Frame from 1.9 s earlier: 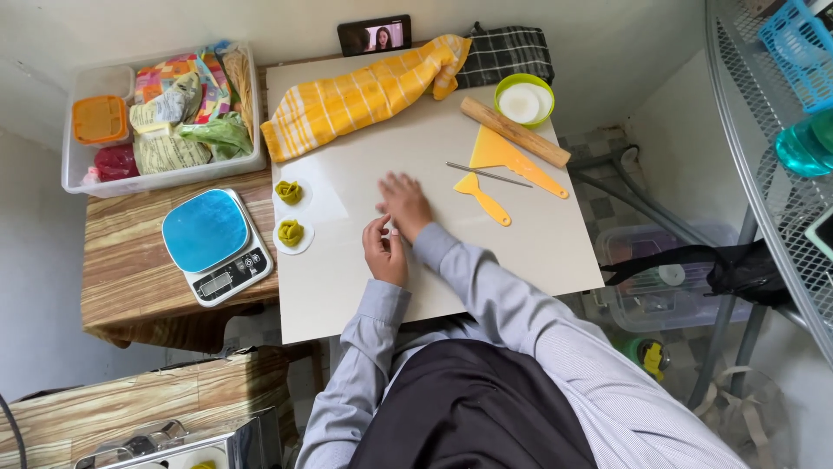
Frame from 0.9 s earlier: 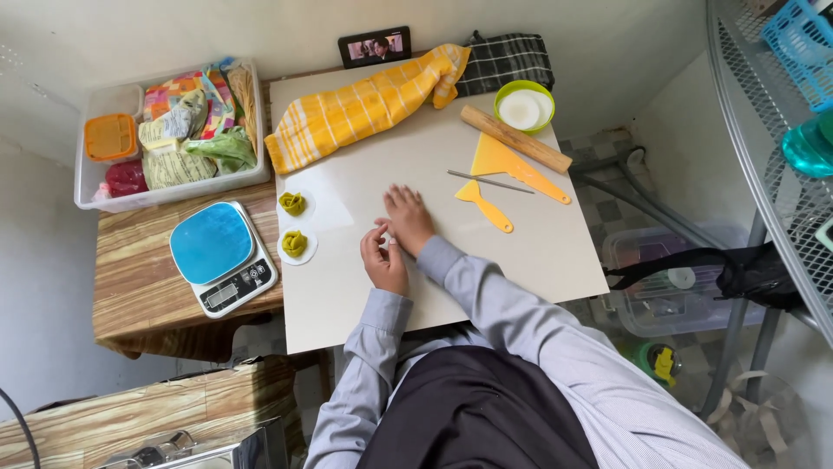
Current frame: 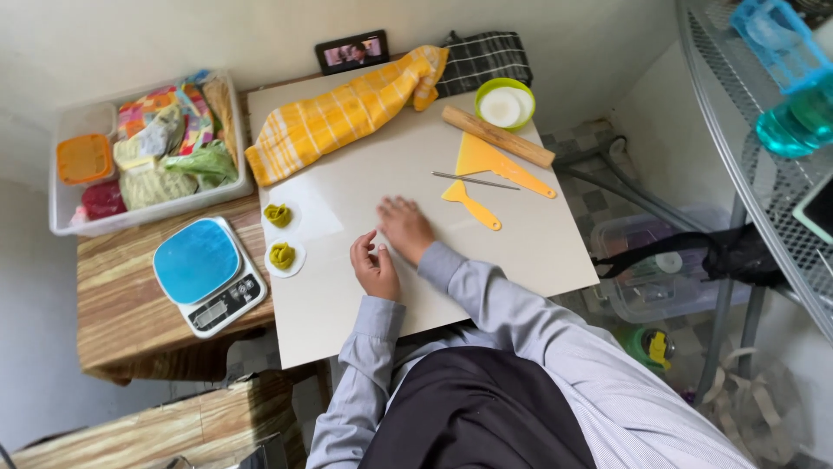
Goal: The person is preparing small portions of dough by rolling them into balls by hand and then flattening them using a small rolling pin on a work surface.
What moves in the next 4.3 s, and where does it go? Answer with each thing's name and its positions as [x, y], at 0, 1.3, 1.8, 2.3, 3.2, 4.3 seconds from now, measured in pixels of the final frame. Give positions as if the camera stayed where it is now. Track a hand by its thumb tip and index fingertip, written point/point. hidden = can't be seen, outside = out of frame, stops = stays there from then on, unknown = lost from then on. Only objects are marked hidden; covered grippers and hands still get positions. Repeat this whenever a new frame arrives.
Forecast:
yellow-green dough piece: hidden [434, 235] [421, 238] [407, 242] [412, 246] [420, 243]
left hand: [381, 247]/[376, 234] [379, 247]/[372, 232] [376, 246]/[367, 233] [414, 251]/[390, 225] [416, 252]/[407, 223] [423, 250]/[420, 222]
right hand: [379, 225]/[376, 208] [426, 230]/[421, 213] [374, 236]/[364, 220] [458, 243]/[457, 203] [449, 240]/[444, 223] [450, 241]/[445, 225]

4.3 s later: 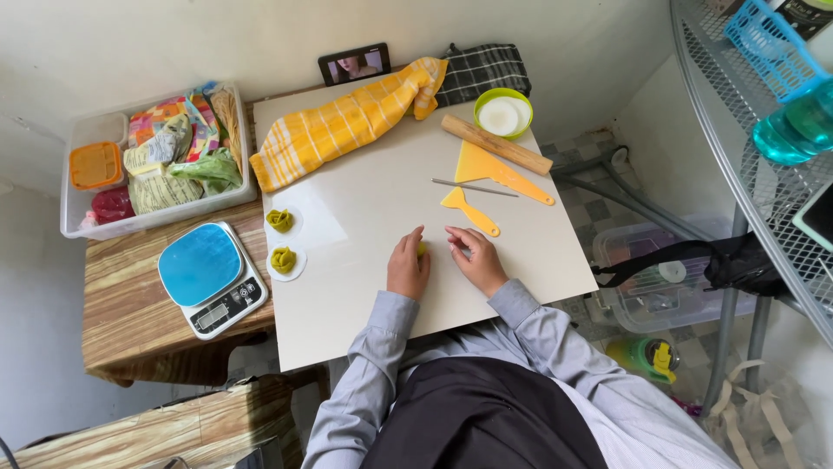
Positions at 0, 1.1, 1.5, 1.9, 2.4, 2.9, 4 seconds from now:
left hand: [424, 254]/[422, 227] [427, 241]/[405, 216] [433, 246]/[408, 217] [426, 252]/[416, 220] [432, 250]/[418, 220] [427, 244]/[419, 223] [426, 246]/[424, 231]

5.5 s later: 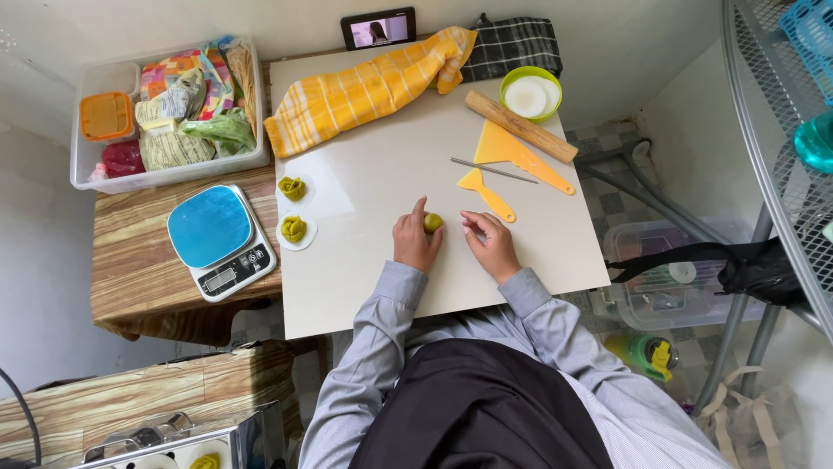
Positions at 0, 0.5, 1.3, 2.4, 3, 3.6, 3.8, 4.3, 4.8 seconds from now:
yellow-green dough piece: [432, 223] [434, 224] [433, 220] [419, 215] [420, 216] [419, 217] [419, 218] [420, 213] [419, 208]
wooden rolling pin: [521, 126] [521, 126] [521, 126] [514, 102] [426, 205] [423, 210] [420, 207] [422, 206] [427, 215]
small yellow scraper with handle: [485, 194] [485, 194] [485, 194] [485, 194] [485, 194] [485, 173] stops
left hand: [440, 229]/[423, 199] [443, 235]/[425, 199] [438, 233]/[412, 194] [426, 224]/[398, 194] [389, 212]/[353, 191] [387, 192]/[362, 160] [388, 191]/[361, 160] [385, 185]/[363, 162] [392, 203]/[374, 178]
right hand: [466, 229]/[461, 215] [465, 221]/[464, 203] [465, 150]/[465, 133] [528, 138]/[541, 121] [460, 217]/[457, 193] [447, 188]/[449, 179] [444, 178]/[437, 162] [446, 185]/[438, 169] [449, 205]/[444, 181]

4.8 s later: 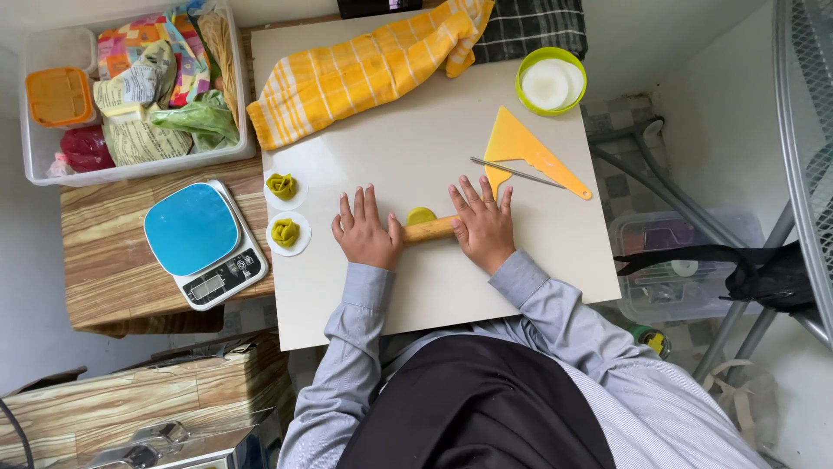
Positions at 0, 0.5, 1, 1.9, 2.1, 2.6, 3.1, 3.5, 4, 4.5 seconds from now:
wooden rolling pin: [429, 229] [425, 219] [422, 217] [421, 210] [418, 204] [423, 222] [437, 220] [493, 187] [481, 188] [480, 186]
small yellow scraper with handle: [496, 180] [495, 173] [497, 171] hidden hidden [479, 211] stops
left hand: [391, 216]/[371, 187] [397, 196]/[359, 169] [388, 191]/[351, 164] [390, 178]/[350, 152] [385, 171]/[343, 144] [390, 200]/[357, 169] [407, 241]/[365, 212] [437, 249]/[392, 197] [439, 239]/[392, 195] [438, 240]/[401, 193]
right hand: [454, 219]/[449, 190] [451, 192]/[442, 166] [449, 188]/[443, 160] [443, 178]/[442, 140] [437, 170]/[440, 130] [445, 199]/[441, 173] [459, 235]/[471, 213] [498, 219]/[503, 204] [492, 219]/[498, 204] [492, 217]/[497, 202]

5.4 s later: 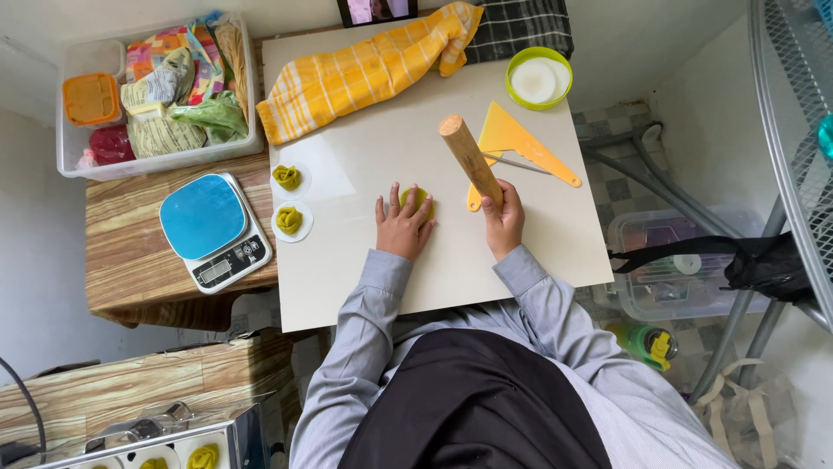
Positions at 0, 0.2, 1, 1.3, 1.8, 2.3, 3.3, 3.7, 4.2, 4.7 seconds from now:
yellow-green dough piece: [415, 202] [416, 201] [416, 200] [416, 198] [415, 197] [417, 204] [422, 216] [419, 217] [436, 225] [429, 216]
left hand: [434, 220]/[432, 198] [432, 218]/[431, 197] [438, 214]/[423, 182] [431, 216]/[425, 181] [441, 207]/[420, 176] [439, 204]/[421, 175] [425, 213]/[426, 197] [418, 214]/[421, 210] [430, 219]/[431, 208] [467, 247]/[452, 209]

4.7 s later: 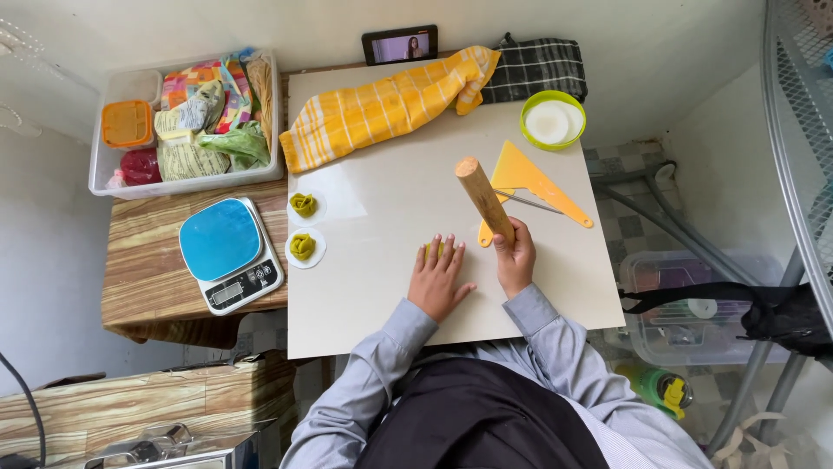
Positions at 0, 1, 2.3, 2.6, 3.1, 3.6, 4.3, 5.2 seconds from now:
wooden rolling pin: [485, 203] [485, 202] [485, 202] [485, 202] [484, 202] [482, 203] [439, 261] [435, 243]
left hand: [475, 284]/[462, 246] [459, 254]/[447, 224] [463, 250]/[443, 215] [454, 251]/[446, 215] [480, 277]/[457, 243] [480, 287]/[459, 250] [399, 243]/[367, 217] [404, 210]/[372, 189]
right hand: [496, 234]/[502, 221] [495, 233]/[501, 219] [495, 232]/[500, 220] [496, 234]/[501, 220] [495, 234]/[500, 220] [494, 234]/[500, 221] [458, 272]/[467, 248] [461, 216]/[455, 194]

